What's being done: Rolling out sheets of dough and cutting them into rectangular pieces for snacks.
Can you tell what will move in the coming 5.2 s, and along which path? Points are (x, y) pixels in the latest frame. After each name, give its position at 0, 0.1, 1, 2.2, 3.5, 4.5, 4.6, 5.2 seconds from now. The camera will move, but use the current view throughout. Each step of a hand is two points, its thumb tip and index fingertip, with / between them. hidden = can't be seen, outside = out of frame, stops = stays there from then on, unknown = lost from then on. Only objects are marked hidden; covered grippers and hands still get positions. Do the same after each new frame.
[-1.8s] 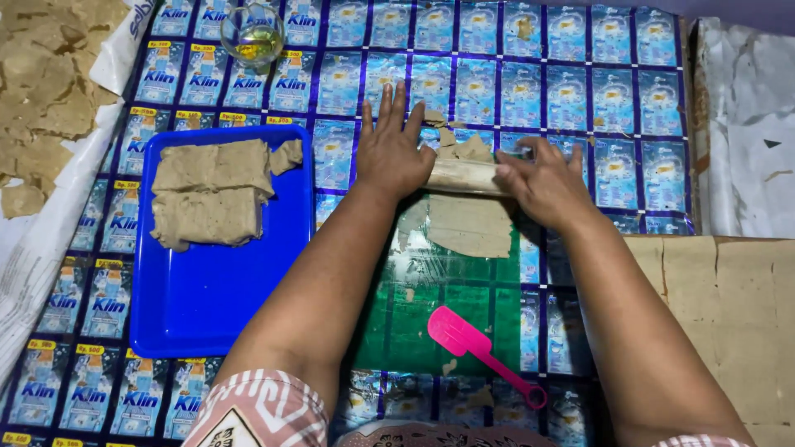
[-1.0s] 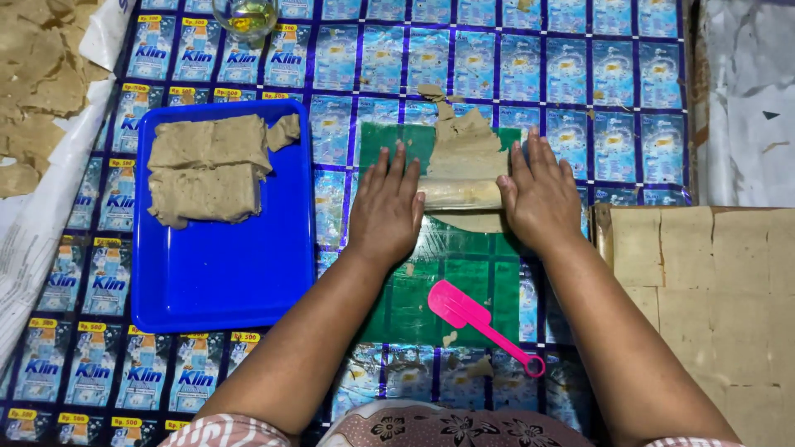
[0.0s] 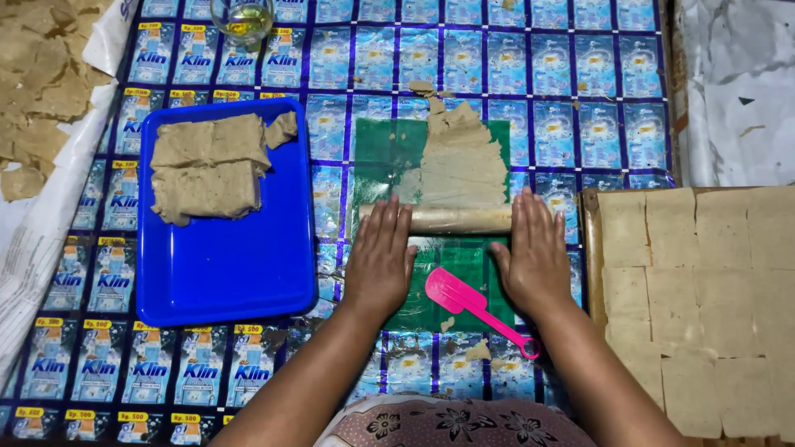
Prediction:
wooden rolling pin: (441, 220) (440, 221) (449, 174) (374, 188) (442, 204) (447, 231) (452, 228) (452, 179)
left hand: (413, 246)/(405, 205) (414, 253)/(404, 210) (419, 157)/(407, 120) (362, 254)/(346, 235) (415, 183)/(411, 166) (406, 224)/(396, 188) (409, 225)/(399, 187) (406, 135)/(391, 92)
right hand: (493, 241)/(520, 195) (490, 246)/(519, 200) (490, 151)/(501, 116) (426, 108)/(427, 100) (482, 199)/(488, 167) (476, 235)/(500, 191) (475, 229)/(499, 184) (479, 121)/(497, 87)

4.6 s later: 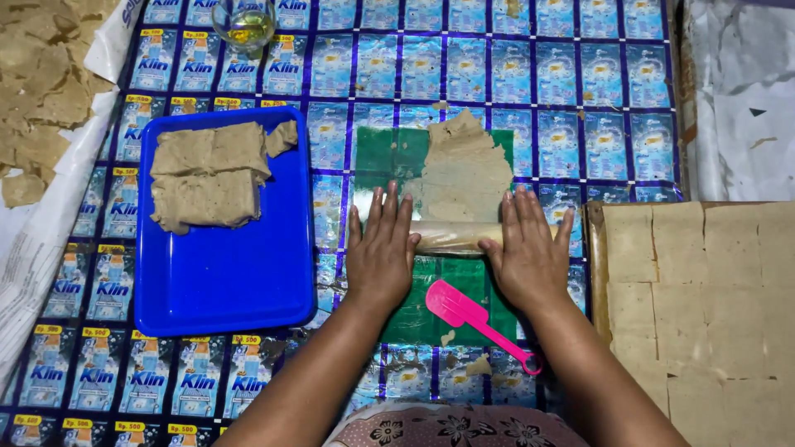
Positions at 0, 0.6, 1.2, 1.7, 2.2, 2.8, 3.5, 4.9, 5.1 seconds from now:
wooden rolling pin: (460, 238) (460, 189) (462, 252) (463, 193) (463, 189) (469, 237) (466, 227) (363, 183) (364, 182)
pink plastic spatula: (478, 323) (478, 323) (478, 323) (478, 323) (478, 323) (478, 323) (478, 323) (572, 178) (565, 174)
left hand: (416, 235)/(406, 197) (414, 144)/(399, 100) (417, 284)/(411, 242) (419, 148)/(402, 112) (419, 163)/(415, 124) (425, 249)/(419, 223) (451, 230)/(417, 188) (374, 242)/(347, 213) (375, 240)/(347, 213)
right hand: (483, 240)/(508, 194) (488, 130)/(507, 96) (495, 279)/(522, 233) (492, 152)/(507, 113) (490, 160)/(503, 120) (493, 264)/(522, 218) (487, 246)/(520, 205) (555, 179)/(550, 173) (549, 181)/(543, 173)

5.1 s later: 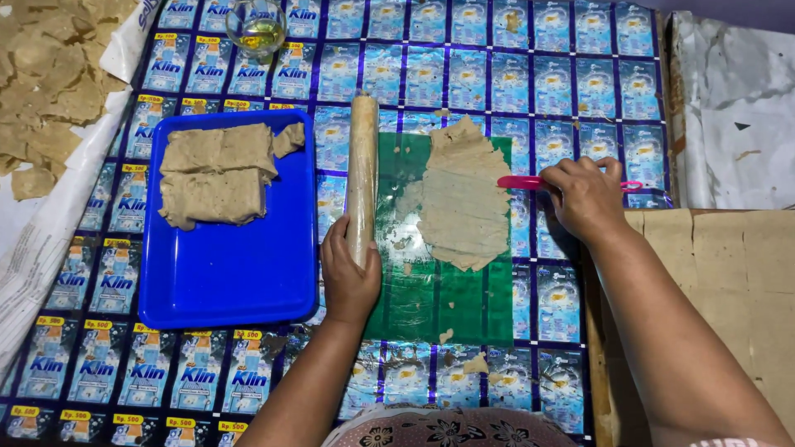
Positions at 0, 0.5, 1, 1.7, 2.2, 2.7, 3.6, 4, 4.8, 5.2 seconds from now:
pink plastic spatula: (566, 184) (517, 177) (472, 178) (561, 260) (525, 261) (472, 265) (497, 316) (491, 311) (514, 187) (512, 182)
right hand: (549, 190)/(543, 181) (500, 185)/(501, 177) (458, 187)/(462, 179) (548, 265)/(544, 250) (513, 261)/(510, 252) (464, 267)/(462, 260) (496, 305)/(510, 304) (491, 300)/(504, 297) (507, 190)/(512, 183) (505, 188)/(511, 181)

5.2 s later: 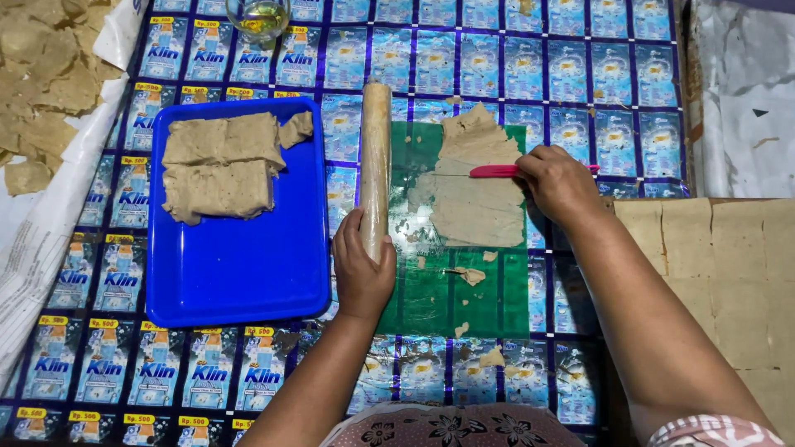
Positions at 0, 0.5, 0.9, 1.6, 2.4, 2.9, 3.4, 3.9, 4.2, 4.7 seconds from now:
pink plastic spatula: (529, 171) (544, 165) (535, 268) (506, 295) (507, 230) (507, 294) (469, 302) (462, 291) (463, 271) (464, 233)
ragged dough sheet: (478, 180) (479, 155) (482, 144) stops
right hand: (516, 177)/(522, 170) (539, 165)/(543, 163) (529, 261)/(544, 262) (501, 285)/(514, 281) (504, 217)/(516, 214) (502, 286)/(516, 286) (464, 293)/(476, 288) (457, 280)/(471, 274) (458, 261)/(473, 258) (462, 223)/(476, 218)

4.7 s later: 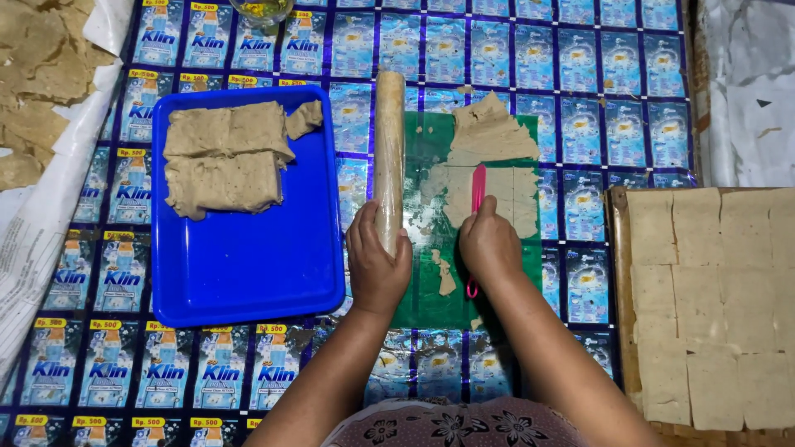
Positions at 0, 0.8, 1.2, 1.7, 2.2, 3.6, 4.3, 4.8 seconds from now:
pink plastic spatula: (476, 223) (566, 299) (576, 217) (567, 155) (558, 183) (586, 248) stops
rectangular dough piece: hidden (492, 204) (492, 204) (492, 204) (493, 200) (509, 284) outside outside
small dough offcut: (525, 202) (525, 202) (526, 185) (556, 116) stops
left hand: (402, 232)/(373, 201) (400, 234)/(373, 204) (401, 236)/(372, 205) (405, 235)/(375, 204) (465, 212)/(472, 200) (498, 233)/(504, 265) (539, 282)/(532, 251) (539, 280)/(532, 248)
right hand: (474, 214)/(487, 208) (555, 309)/(550, 272) (568, 214)/(547, 188) (559, 151)/(566, 153) (546, 179)/(552, 184) (584, 271)/(541, 279) outside outside

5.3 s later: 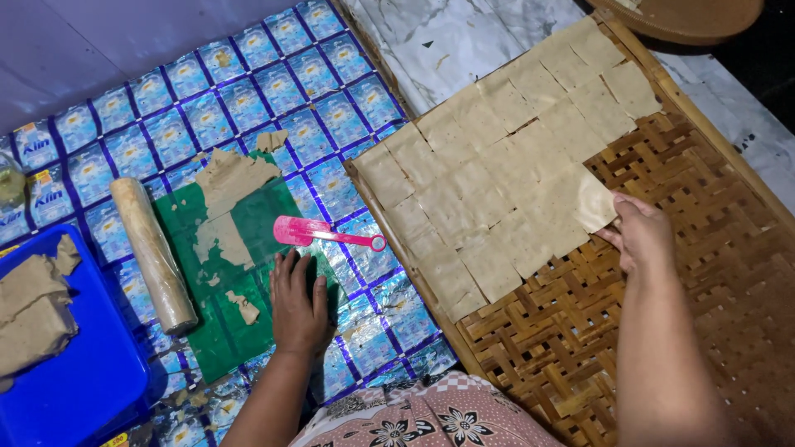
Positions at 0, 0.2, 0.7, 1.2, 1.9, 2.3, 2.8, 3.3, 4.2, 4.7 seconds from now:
pink plastic spatula: (324, 233) (324, 233) (337, 242) (323, 290) (274, 220) (310, 221) (258, 196) (285, 164) (291, 203) (305, 328)
ragged dough sheet: (234, 178) (234, 178) (234, 178) (234, 178) (234, 178) (234, 178) (216, 180) (238, 175) (242, 190) (252, 178)
left hand: (322, 278)/(306, 256) (314, 280)/(300, 258) (254, 275)/(278, 251) (272, 327)/(244, 300) (233, 251)/(230, 226) (232, 224)/(189, 199) (237, 217)/(185, 184) (214, 177)/(193, 166) (273, 209)/(240, 168) (282, 199)/(244, 160)
right hand: (620, 197)/(612, 191) (616, 212)/(621, 206) (356, 263)/(352, 253) (337, 285)/(316, 277) (289, 225)/(279, 217) (316, 230)/(316, 213) (275, 218)/(266, 184) (289, 162)/(285, 160) (310, 220)/(296, 194) (341, 337)/(307, 320)

